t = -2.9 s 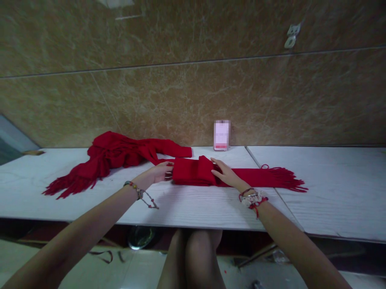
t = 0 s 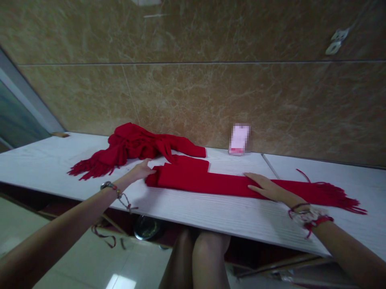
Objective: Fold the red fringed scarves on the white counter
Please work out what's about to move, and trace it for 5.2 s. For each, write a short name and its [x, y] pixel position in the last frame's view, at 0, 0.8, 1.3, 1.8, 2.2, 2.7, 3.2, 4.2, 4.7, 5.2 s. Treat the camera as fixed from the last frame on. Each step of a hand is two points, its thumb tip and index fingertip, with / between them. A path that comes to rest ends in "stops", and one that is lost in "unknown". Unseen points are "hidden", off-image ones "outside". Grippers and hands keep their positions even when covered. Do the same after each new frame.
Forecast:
left hand: [158, 173]/[154, 162] [167, 183]/[171, 159] [149, 160]/[144, 147] [115, 163]/[116, 154] [120, 172]/[120, 169] [110, 179]/[124, 175] [125, 181]/[136, 174] [154, 184]/[161, 175] [138, 183]/[146, 177] [187, 181]/[194, 168]
right hand: [247, 188]/[241, 176] [212, 189]/[206, 175] [213, 191]/[207, 176] [226, 194]/[220, 181] [232, 194]/[225, 180] [219, 198]/[211, 183] [180, 190]/[175, 186] [185, 193]/[176, 188] [221, 200]/[212, 191] [243, 193]/[236, 182]

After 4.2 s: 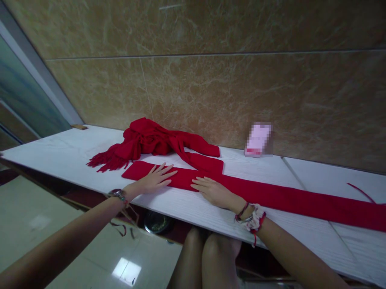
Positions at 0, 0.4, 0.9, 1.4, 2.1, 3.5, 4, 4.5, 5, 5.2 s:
left hand: [167, 180]/[174, 171] [151, 178]/[159, 172] [202, 181]/[209, 168] [202, 187]/[212, 181] [229, 190]/[238, 185] [216, 196]/[222, 189] [220, 194]/[227, 190] [216, 200]/[229, 198] [229, 196]/[237, 189] [229, 197]/[237, 189]
right hand: [200, 193]/[190, 187] [238, 203]/[228, 193] [263, 198]/[254, 185] [348, 206]/[337, 195] [353, 201]/[339, 198] [248, 202]/[239, 194] [256, 199]/[243, 192] [255, 206]/[244, 200] [255, 197]/[248, 184] [286, 201]/[276, 187]

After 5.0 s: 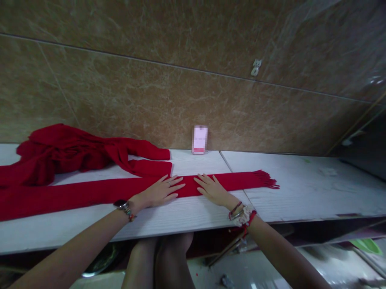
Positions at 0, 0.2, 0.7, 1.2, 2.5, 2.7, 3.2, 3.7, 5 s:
left hand: [178, 194]/[185, 185] [177, 195]/[185, 186] [178, 195]/[185, 186] [148, 199]/[156, 187] [92, 202]/[109, 191] [90, 201]/[108, 192] [90, 208]/[106, 198] [55, 203]/[71, 190] [106, 196]/[114, 182]
right hand: [198, 189]/[194, 179] [220, 184]/[214, 176] [236, 177]/[232, 172] [171, 186]/[167, 176] [134, 196]/[122, 196] [135, 195]/[125, 196] [132, 201]/[125, 203] [129, 207]/[120, 199] [153, 195]/[149, 184]

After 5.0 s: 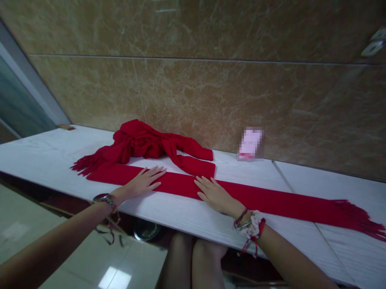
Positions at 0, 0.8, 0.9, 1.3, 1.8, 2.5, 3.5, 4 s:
long folded red fringed scarf: [220, 191] [220, 191] [220, 191] [223, 190] [227, 190] [231, 192] [221, 192] [227, 191]
left hand: [160, 183]/[166, 172] [220, 202]/[227, 191] [234, 207]/[241, 196] [269, 213]/[279, 208] [269, 212]/[279, 208] [271, 207]/[279, 203] [246, 195]/[252, 189] [242, 197]/[250, 191]
right hand: [198, 194]/[194, 182] [303, 199]/[294, 193] [307, 197]/[299, 193] [318, 199]/[317, 200] [330, 198]/[328, 200] [325, 194]/[318, 195] [269, 215]/[253, 207] [342, 204]/[315, 203]

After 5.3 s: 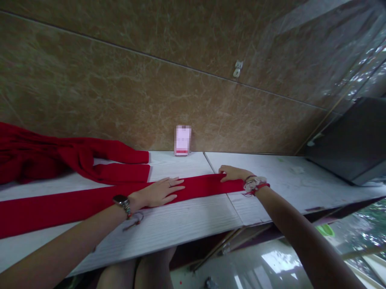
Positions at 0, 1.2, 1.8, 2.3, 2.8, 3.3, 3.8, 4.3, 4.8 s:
right hand: [222, 181]/[218, 177] [231, 176]/[229, 175] [235, 170]/[233, 171] [215, 176]/[210, 172] [209, 183]/[206, 176] [210, 183]/[205, 176] [191, 185]/[184, 179] [194, 183]/[190, 177] [208, 177]/[204, 172]

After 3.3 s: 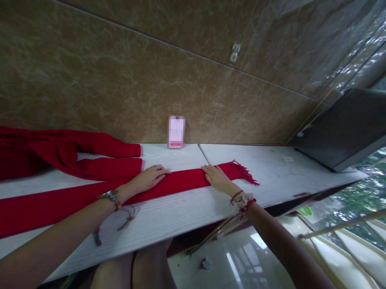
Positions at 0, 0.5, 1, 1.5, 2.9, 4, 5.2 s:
long folded red fringed scarf: [144, 189] [144, 189] [144, 189] [144, 189] [144, 189] [137, 190] [150, 183]
left hand: [164, 175]/[170, 176] [165, 173]/[166, 176] [170, 186]/[177, 177] [172, 195]/[177, 178] [7, 227]/[38, 204] outside [135, 224]/[140, 210]
right hand: [205, 175]/[201, 169] [186, 178]/[179, 173] [189, 176]/[185, 170] [203, 170]/[199, 164] [111, 204]/[104, 192] [76, 198]/[71, 188] [125, 176]/[121, 182]

